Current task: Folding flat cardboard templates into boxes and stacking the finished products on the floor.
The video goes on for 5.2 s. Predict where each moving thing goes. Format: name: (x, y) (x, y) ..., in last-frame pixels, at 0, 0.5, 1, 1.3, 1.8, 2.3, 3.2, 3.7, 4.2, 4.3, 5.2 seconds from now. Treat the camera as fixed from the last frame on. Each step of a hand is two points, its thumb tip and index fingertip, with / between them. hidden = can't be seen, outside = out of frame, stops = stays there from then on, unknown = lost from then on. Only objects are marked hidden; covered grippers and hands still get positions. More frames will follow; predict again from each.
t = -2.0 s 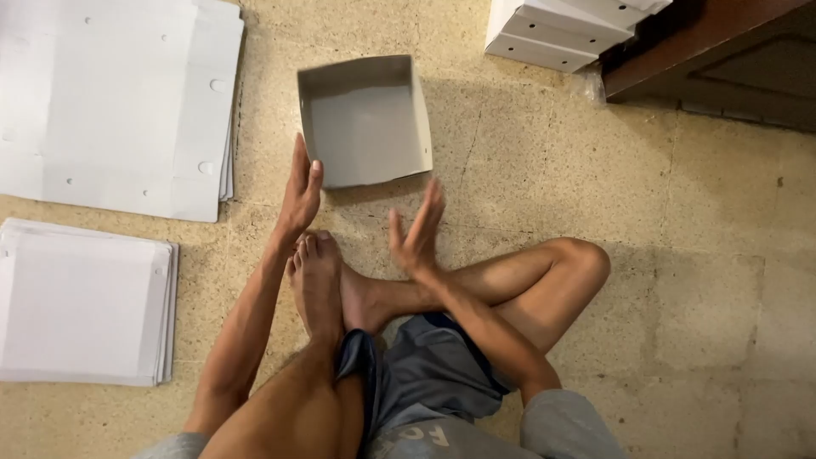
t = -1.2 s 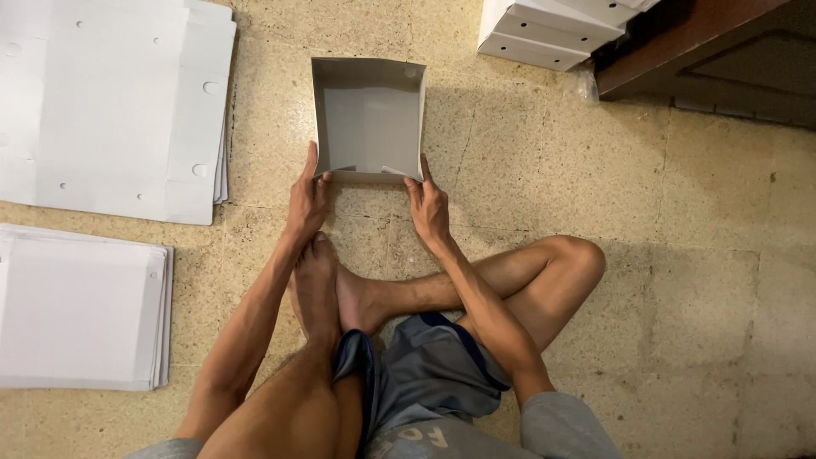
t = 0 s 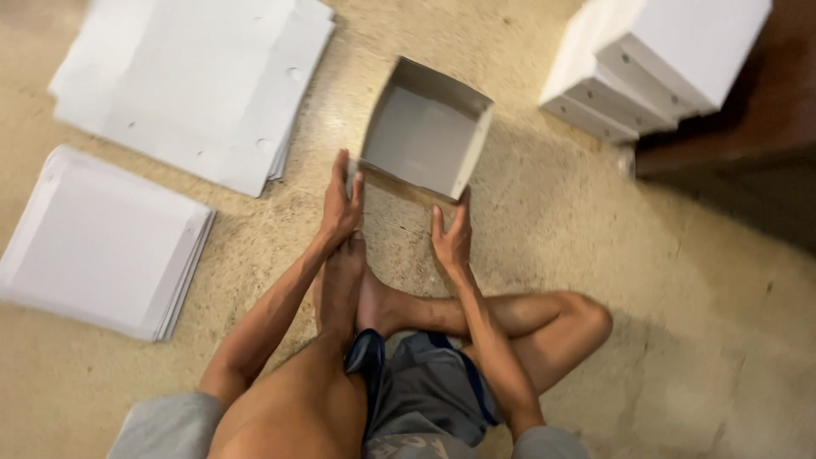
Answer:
deep open cardboard box: (425, 131) (432, 117) (432, 117) (432, 117) (432, 117) (432, 117) (432, 117) (432, 117) (432, 117) (432, 117) (430, 96)
shallow cardboard box lid: (105, 242) (105, 242) (105, 242) (105, 242) (105, 242) (106, 244) (7, 274) outside (308, 175) (380, 188) (465, 232)
left hand: (361, 175)/(344, 147) (235, 252)/(228, 235) (204, 266)/(149, 246) (202, 269)/(148, 248) (202, 268)/(146, 249) (197, 268)/(141, 253) (77, 323)/(33, 299) outside (251, 223)/(257, 201) (317, 215)/(320, 198) (421, 160)/(418, 121)
right hand: (434, 206)/(467, 186) (423, 214)/(458, 185) (235, 224)/(232, 199) (213, 219)/(206, 192) (210, 204)/(217, 187) (187, 198)/(196, 202) (390, 228)/(385, 219) (448, 207)/(457, 195) (476, 186)/(486, 170) (505, 196)/(499, 180) (522, 225)/(517, 227)

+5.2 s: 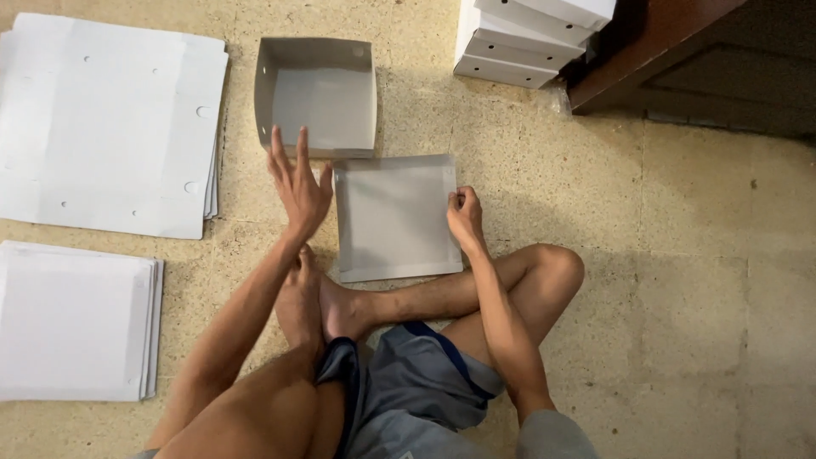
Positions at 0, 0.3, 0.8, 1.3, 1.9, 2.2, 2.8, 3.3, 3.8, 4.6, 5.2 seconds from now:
deep open cardboard box: (316, 98) (316, 77) (312, 78) (318, 89) stops
shallow cardboard box lid: (398, 217) (392, 213) (386, 210) (384, 210) (380, 213) (376, 211) (377, 209) (372, 212) (369, 215) (370, 214) (399, 204)
left hand: (326, 161)/(304, 125) (320, 140)/(310, 138) (324, 133)/(307, 119) (427, 165)/(430, 149) (427, 157)/(428, 156) (428, 164)/(432, 163) (426, 168)/(426, 160) (422, 179)/(426, 174) (424, 183)/(425, 177) (422, 183)/(424, 179) (464, 224)/(465, 223)
right hand: (453, 194)/(451, 196) (449, 193)/(448, 195) (443, 190)/(444, 194) (436, 177)/(445, 181) (438, 178)/(441, 182) (439, 175)/(434, 180) (436, 173)/(431, 178) (431, 175)/(429, 179) (428, 175)/(426, 177) (432, 175)/(426, 192) (473, 180)/(475, 199)

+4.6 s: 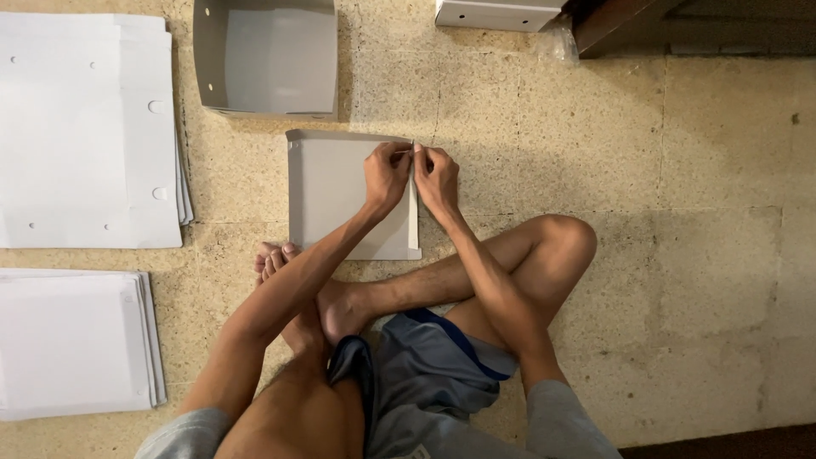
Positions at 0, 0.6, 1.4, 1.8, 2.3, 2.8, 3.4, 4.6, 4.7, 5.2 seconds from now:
shallow cardboard box lid: (353, 196) (388, 179) (370, 181) (360, 183) (359, 179) (388, 155) (381, 145) (329, 122) stops
left hand: (411, 154)/(412, 150) (463, 196)/(464, 193) (402, 250)/(402, 248) (381, 258)/(378, 258) (377, 257)/(375, 257) (344, 221)/(357, 226) (327, 191)/(331, 184) (374, 190)/(370, 191) (372, 190)/(368, 190) (366, 192)/(366, 191)
right hand: (419, 146)/(415, 165) (470, 145)/(475, 165) (445, 147)/(446, 139) (443, 165)/(448, 164) (441, 178)/(447, 174) (459, 196)/(467, 192) (438, 193)/(444, 192) (383, 188)/(383, 192) (383, 189)/(381, 191) (374, 192)/(375, 194)

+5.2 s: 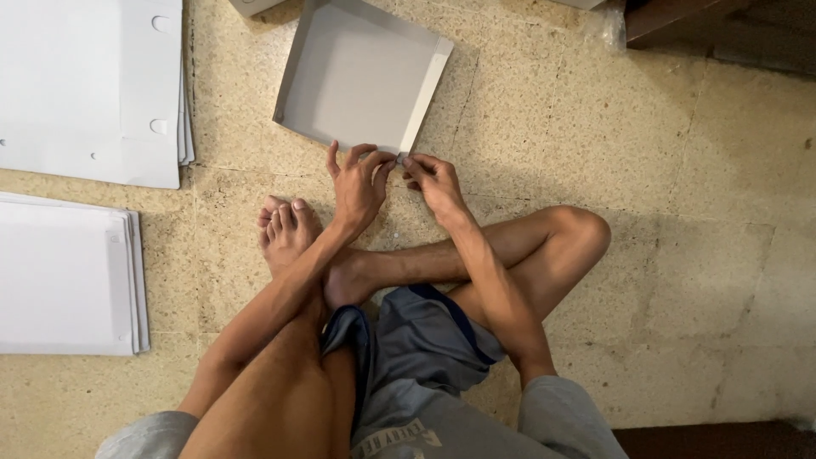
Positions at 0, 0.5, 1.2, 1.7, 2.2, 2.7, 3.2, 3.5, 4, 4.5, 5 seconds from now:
shallow cardboard box lid: (362, 77) (360, 79) (353, 79) (353, 78) (346, 78) (348, 87) (347, 87) (344, 86) (329, 90) (356, 97) (423, 134)
left hand: (393, 161)/(393, 160) (392, 166)/(389, 166) (387, 163)/(388, 163) (387, 163)/(388, 161) (384, 164)/(388, 162) (391, 171)/(396, 164) (389, 169)/(388, 161) (385, 172)/(388, 161) (381, 170)/(380, 164) (391, 184)/(389, 181) (365, 190)/(368, 192)
right hand: (402, 162)/(401, 164) (399, 161)/(397, 164) (395, 162)/(395, 169) (389, 158)/(392, 164) (386, 160)/(387, 161) (396, 162)/(394, 167) (399, 165)/(393, 166) (397, 168)/(389, 168) (391, 173)/(381, 166) (400, 181)/(399, 185) (375, 195)/(373, 191)

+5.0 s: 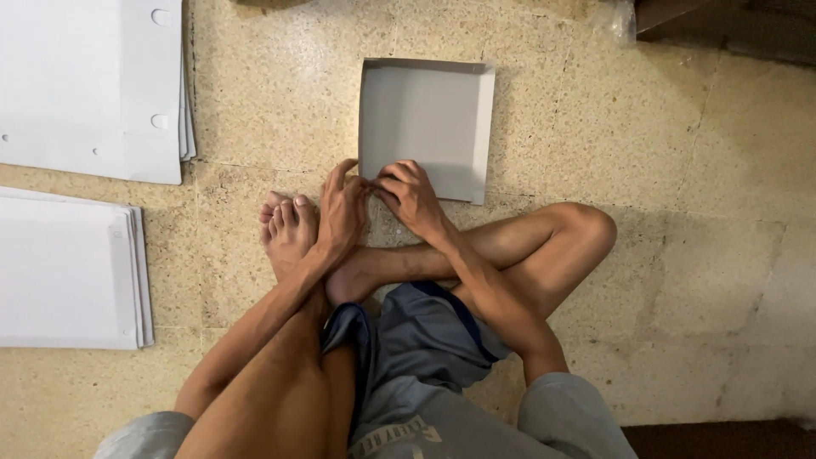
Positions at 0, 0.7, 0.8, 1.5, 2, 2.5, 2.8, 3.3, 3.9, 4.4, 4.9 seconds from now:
shallow cardboard box lid: (425, 129) (427, 130) (428, 131) (429, 131) (429, 132) (434, 131) (434, 130) (431, 131) (431, 131) (429, 131) (397, 130)
left hand: (365, 186)/(368, 187) (362, 189)/(370, 182) (362, 188)/(369, 184) (357, 188)/(365, 184) (353, 189)/(360, 185) (364, 151)/(366, 128) (370, 152)/(374, 131) (366, 151)/(368, 132) (364, 152)/(368, 136) (363, 155)/(359, 145) (379, 209)/(361, 200)
right hand: (376, 191)/(373, 187) (370, 186)/(370, 182) (372, 187)/(371, 180) (364, 183)/(366, 188) (360, 186)/(365, 188) (366, 182)/(371, 186) (368, 182)/(372, 184) (367, 184)/(368, 184) (366, 182)/(369, 183) (362, 189)/(367, 185) (512, 128)/(511, 118)

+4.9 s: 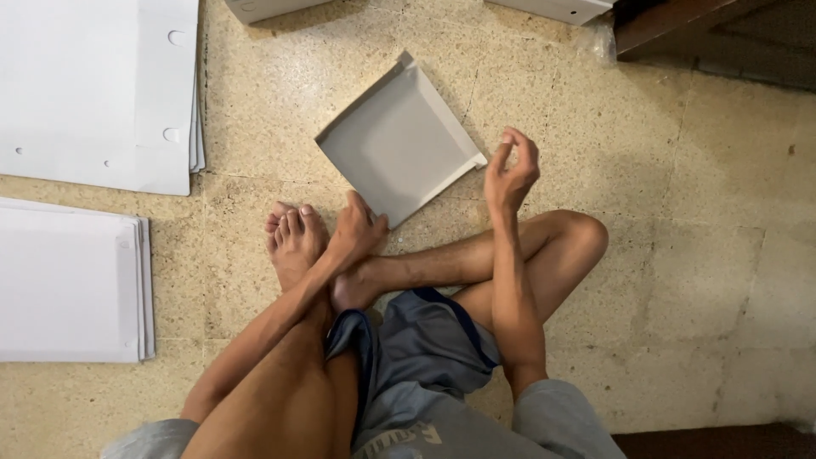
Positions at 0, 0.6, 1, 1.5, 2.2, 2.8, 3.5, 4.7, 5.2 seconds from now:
shallow cardboard box lid: (400, 142) (415, 144) (409, 143) (403, 149) (386, 175) stops
left hand: (383, 217)/(366, 208) (460, 200)/(465, 167) (457, 190)/(463, 187) (455, 191)/(456, 182) (439, 151)/(438, 137) (456, 131)/(452, 128) (448, 132)/(445, 126) (450, 137)/(453, 131) (455, 139)/(455, 134)
right hand: (508, 138)/(508, 129) (500, 167)/(506, 165) (494, 165)/(492, 163) (484, 158)/(487, 156) (448, 132)/(446, 123) (450, 143)/(450, 130) (459, 130)/(453, 135) (458, 130)/(449, 136) (467, 123)/(457, 150)

